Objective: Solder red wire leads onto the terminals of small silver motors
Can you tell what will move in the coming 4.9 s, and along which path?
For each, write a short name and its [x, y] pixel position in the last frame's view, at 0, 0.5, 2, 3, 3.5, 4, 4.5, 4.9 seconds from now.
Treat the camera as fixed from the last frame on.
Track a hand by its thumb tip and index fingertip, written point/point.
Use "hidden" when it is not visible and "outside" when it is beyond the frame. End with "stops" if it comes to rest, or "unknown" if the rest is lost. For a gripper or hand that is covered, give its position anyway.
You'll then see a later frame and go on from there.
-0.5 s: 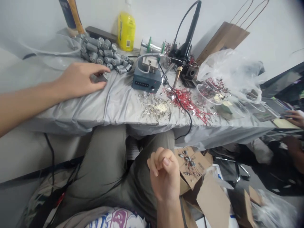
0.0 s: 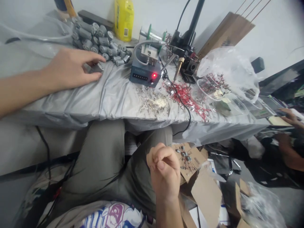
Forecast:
small silver motor: [97, 67] [97, 68] [102, 71] stops
left hand: [103, 71]/[104, 61] [104, 72]/[105, 60] [147, 183]/[165, 152] [145, 182]/[163, 156] [143, 184]/[154, 158] [143, 178]/[144, 145] [137, 178]/[139, 148] [137, 175]/[136, 148]
right hand: [158, 161]/[157, 165] [159, 169]/[168, 174] [159, 164]/[153, 177] [143, 177]/[141, 186] [139, 179]/[141, 193] [150, 175]/[147, 191] [150, 175]/[145, 190] [150, 177]/[144, 191]

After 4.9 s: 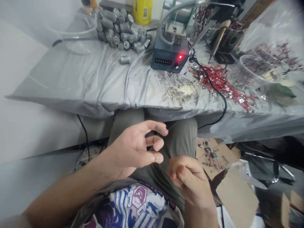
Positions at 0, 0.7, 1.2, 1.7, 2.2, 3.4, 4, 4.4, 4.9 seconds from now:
left hand: [167, 162]/[165, 136] [163, 173]/[160, 132] [160, 166]/[162, 120] [162, 161]/[158, 123] [141, 174]/[150, 144] [164, 149]/[161, 156] [174, 160]/[173, 161] [189, 172]/[195, 157] [180, 166]/[184, 160]
right hand: [178, 167]/[171, 180] [174, 187]/[171, 175] [189, 154]/[190, 148] [184, 154]/[182, 150] [179, 157]/[176, 153] [208, 182]/[216, 175] [203, 167]/[200, 173] [191, 164]/[186, 168] [182, 166]/[182, 169]

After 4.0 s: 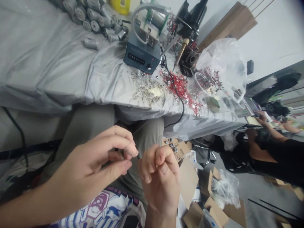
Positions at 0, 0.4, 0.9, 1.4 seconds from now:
left hand: [135, 158]/[134, 160] [148, 169]/[154, 154] [141, 164]/[144, 158] [136, 167]/[135, 164]
right hand: [159, 162]/[157, 167] [152, 160]/[147, 164] [143, 163]/[143, 166] [138, 166]/[138, 172]

